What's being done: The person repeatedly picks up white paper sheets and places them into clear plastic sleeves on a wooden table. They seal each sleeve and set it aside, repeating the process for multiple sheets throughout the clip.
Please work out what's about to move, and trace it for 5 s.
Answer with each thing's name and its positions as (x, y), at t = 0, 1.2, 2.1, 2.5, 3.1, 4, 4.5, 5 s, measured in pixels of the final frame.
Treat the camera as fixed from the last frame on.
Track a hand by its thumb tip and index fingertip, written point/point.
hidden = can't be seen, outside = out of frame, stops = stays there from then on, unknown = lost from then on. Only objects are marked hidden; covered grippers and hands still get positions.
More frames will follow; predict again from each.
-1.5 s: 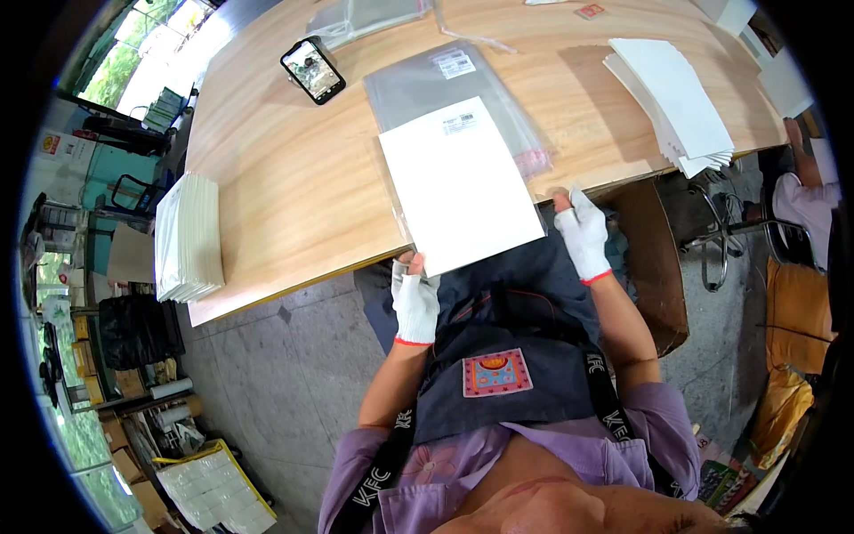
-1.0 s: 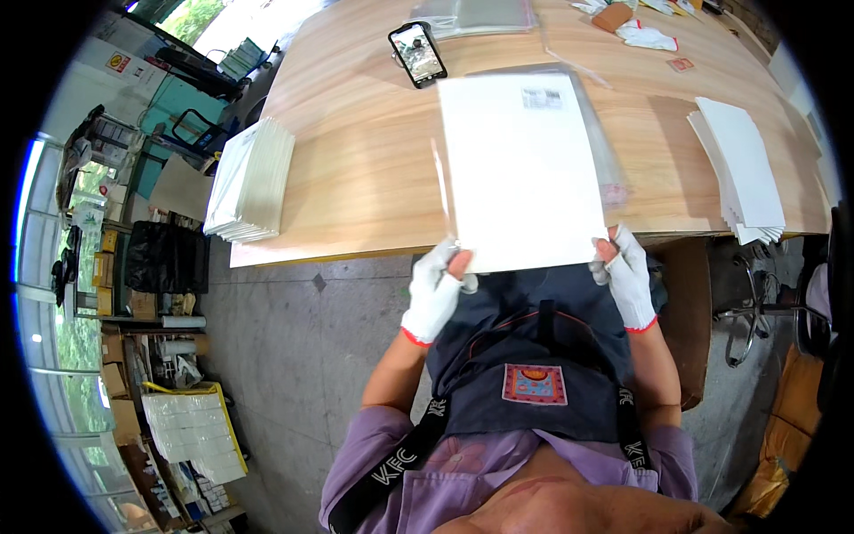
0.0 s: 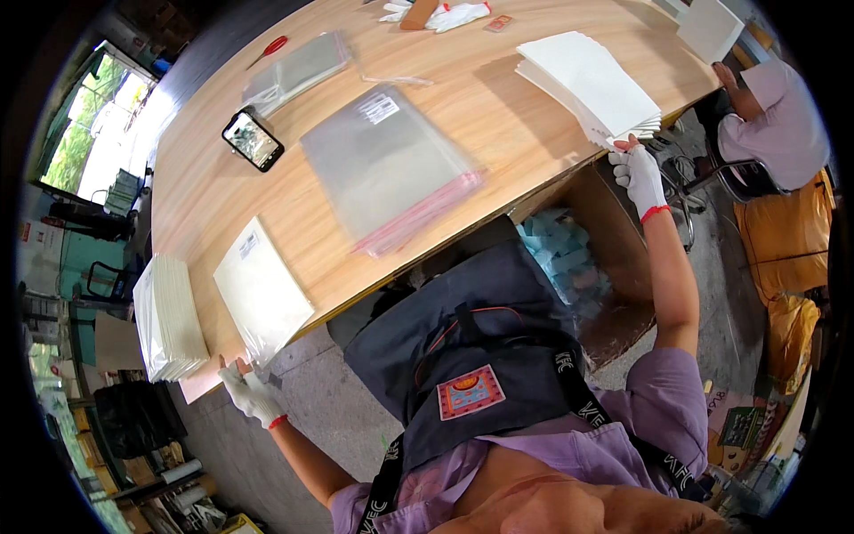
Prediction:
white paper sheet: (592, 80) (588, 62) (495, 220) (480, 227) (466, 225) (404, 196) stops
clear plastic sleeve: (387, 167) (382, 160) (380, 162) (398, 180) (410, 192) (412, 201) (409, 204) (409, 209)
left hand: (243, 363)/(231, 357) (376, 234)/(374, 216) (385, 239)/(394, 219) (418, 257)/(395, 228) (446, 261)/(450, 254) (426, 297)/(436, 292) (413, 305)/(423, 302) (398, 306)/(411, 308)
right hand: (630, 135)/(616, 144) (640, 91)/(630, 90) (565, 248)/(550, 236) (553, 257)/(534, 247) (530, 260)/(517, 254) (458, 290)/(444, 281) (432, 302)/(433, 289) (505, 252)/(501, 247)

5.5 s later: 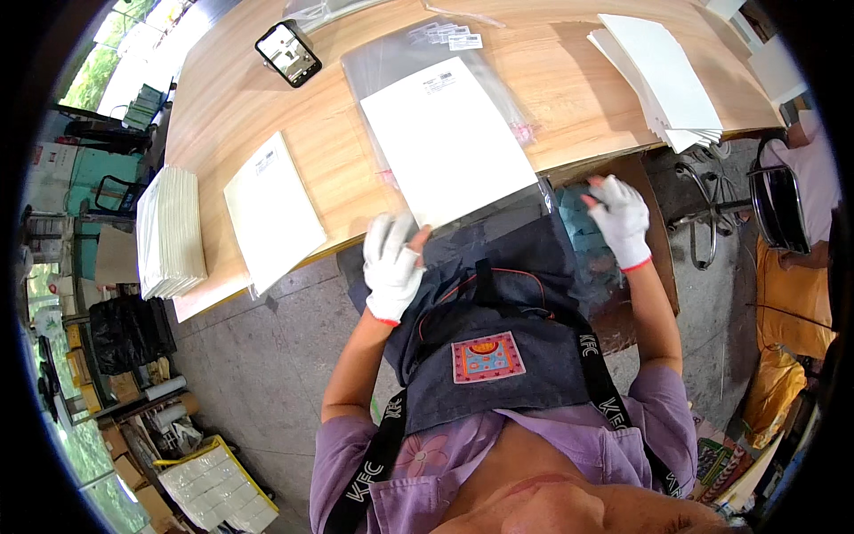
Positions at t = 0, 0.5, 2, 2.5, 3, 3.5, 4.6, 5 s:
white paper sheet: (447, 140) (446, 160) (278, 209) (270, 210) stops
clear plastic sleeve: (451, 151) (446, 160) (278, 209) (270, 210) stops
white paper sheet: (662, 69) (662, 69) (662, 69) (662, 69) (662, 67) (559, 128) (523, 188) (516, 190)
clear plastic sleeve: hidden hidden (433, 101) (433, 101) (432, 97) (422, 97) (451, 116) (448, 130)
left hand: (417, 246)/(421, 229) (406, 239)/(404, 234) (251, 288)/(242, 275) (327, 220)/(323, 201) (442, 180)/(443, 153) (411, 159)/(413, 142) (452, 199)/(435, 164) (469, 194)/(472, 181)
right hand: (587, 201)/(596, 192) (523, 197)/(537, 198) (506, 165)/(493, 168) (682, 135)/(670, 131) (709, 110)/(700, 111) (657, 159)/(643, 146) (588, 241)/(569, 223) (581, 244)/(567, 229)

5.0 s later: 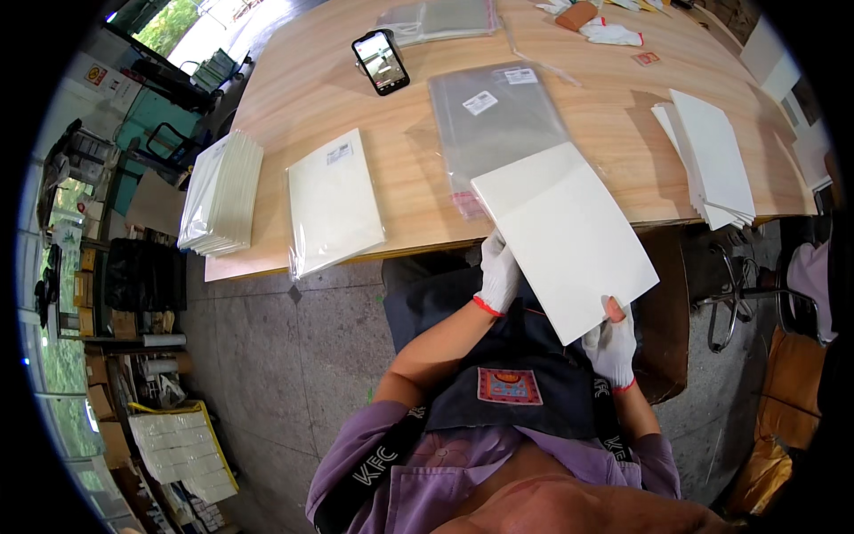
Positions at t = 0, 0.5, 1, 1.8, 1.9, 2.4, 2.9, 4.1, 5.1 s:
white paper sheet: (566, 238) (539, 240) (537, 182) (529, 177) (529, 177) (524, 181) (524, 181) (437, 189) (334, 200)
clear plastic sleeve: (514, 171) (502, 190) (540, 191) (531, 186) (531, 185) (525, 190) (525, 192) (437, 189) (334, 200)
left hand: (520, 233)/(525, 222) (498, 269)/(505, 262) (518, 289)/(527, 293) (480, 272)/(491, 275) (481, 272)/(492, 275) (474, 276)/(481, 285) (482, 263)/(483, 257) (376, 260)/(378, 251) (317, 253)/(306, 232)
right hand: (613, 298)/(602, 283) (582, 299)/(572, 293) (570, 274)/(561, 256) (506, 281)/(511, 271) (501, 281)/(506, 273) (674, 254)/(673, 256) (620, 258)/(624, 237) (519, 242)/(517, 237) (704, 217)/(693, 204)

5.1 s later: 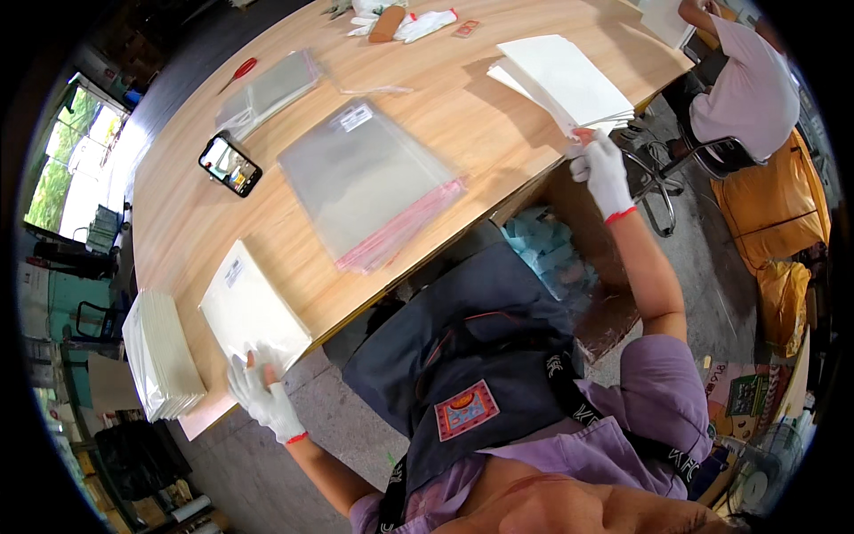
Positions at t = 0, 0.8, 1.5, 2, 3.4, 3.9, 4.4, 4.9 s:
white paper sheet: (567, 77) (566, 69) (464, 264) (469, 219) (429, 212) (400, 193) (394, 199) (392, 206)
clear plastic sleeve: (367, 183) (367, 183) (357, 179) (345, 182) (435, 212) (405, 201) (399, 206) (396, 214)
left hand: (262, 370)/(242, 357) (367, 272)/(354, 251) (347, 239)/(352, 219) (367, 246)/(376, 222) (457, 296)/(466, 293) (422, 300)/(431, 297) (403, 304)/(414, 301) (394, 309)/(406, 309)
right hand: (584, 141)/(568, 135) (611, 90)/(604, 90) (546, 236)/(525, 228) (541, 237)/(521, 232) (497, 263)/(480, 257) (438, 278)/(418, 269) (425, 294)/(427, 282) (502, 246)/(499, 244)

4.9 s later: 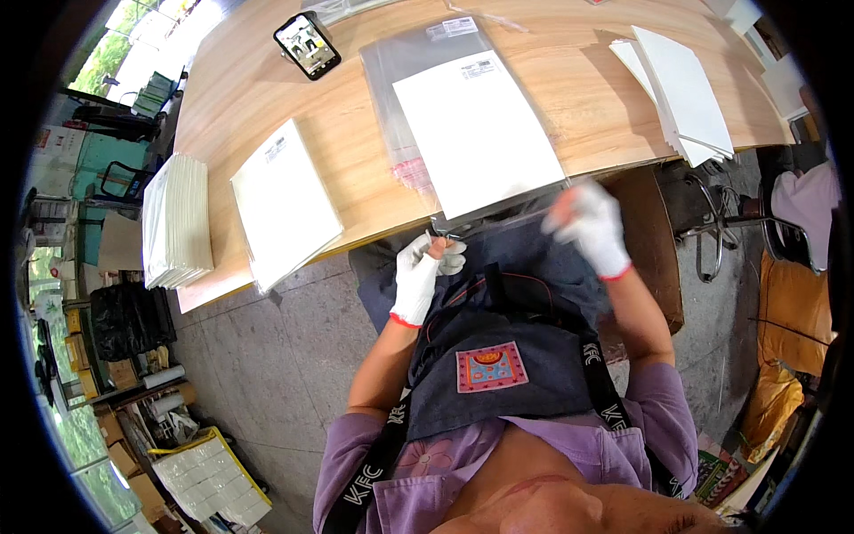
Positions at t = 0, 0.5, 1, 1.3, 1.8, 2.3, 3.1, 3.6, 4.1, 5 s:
white paper sheet: (476, 133) (478, 136) (471, 157) (475, 156) (301, 168) (294, 194) (282, 198) stops
clear plastic sleeve: (479, 143) (481, 147) (471, 157) (475, 156) (301, 168) (294, 194) (282, 198) stops
white paper sheet: (685, 89) (685, 89) (685, 89) (685, 89) (685, 89) (685, 89) (686, 92) (686, 81) (531, 213) (548, 181)
left hand: (441, 238)/(452, 242) (436, 236)/(444, 225) (427, 229)/(422, 226) (439, 227)/(446, 229) (266, 267)/(264, 253) (256, 273)/(247, 265) (407, 198)/(403, 173) (433, 172)/(438, 146) (429, 148)/(431, 138) (443, 179)/(455, 162)
right hand: (573, 218)/(571, 215) (603, 211)/(608, 197) (553, 189)/(559, 193) (568, 190)/(562, 196) (397, 196)/(404, 197) (428, 193)/(426, 190) (703, 135)/(695, 131) (714, 134)/(708, 128) (632, 219)/(601, 197) (610, 230)/(598, 211)

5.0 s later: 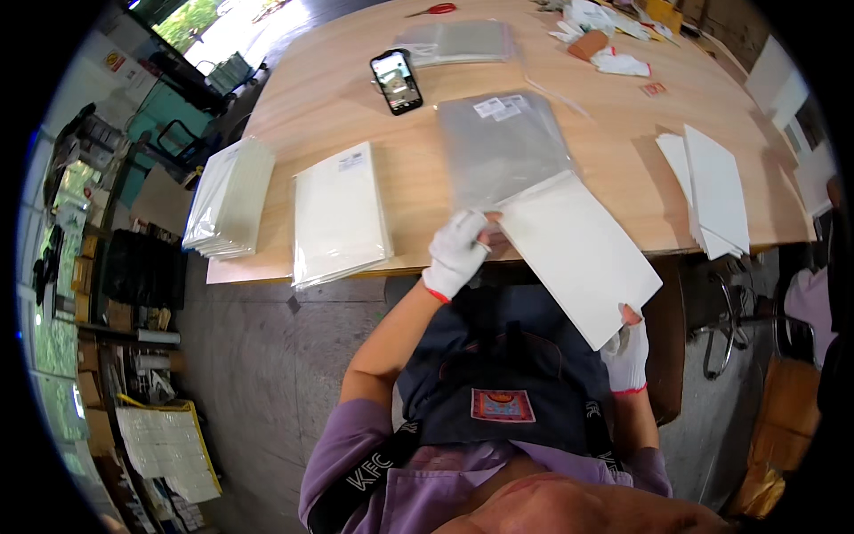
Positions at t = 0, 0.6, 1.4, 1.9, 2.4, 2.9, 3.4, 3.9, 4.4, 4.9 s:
white paper sheet: (579, 256) (601, 300) (592, 275) (578, 291) (588, 263) (581, 259) (583, 260) (559, 266) (528, 199) (524, 200)
clear plastic sleeve: (507, 158) (508, 160) (514, 162) (516, 159) (505, 158) (509, 163) (515, 175) (514, 199) (532, 207) (527, 208)
left hand: (490, 236)/(503, 224) (521, 202)/(510, 182) (490, 215)/(497, 205) (490, 211)/(499, 207) (489, 234)/(511, 222) (483, 220)/(477, 217) (512, 246)/(510, 253) (518, 272)/(521, 264) (527, 303)/(533, 310) (490, 289)/(500, 294)
right hand: (625, 309)/(617, 291) (675, 320)/(659, 298) (649, 307)/(640, 290) (651, 318)/(638, 298) (637, 311)/(628, 295) (627, 314)/(617, 298) (628, 316)/(616, 301) (604, 327)/(595, 309) (568, 292)/(558, 267) (528, 274)/(519, 261)

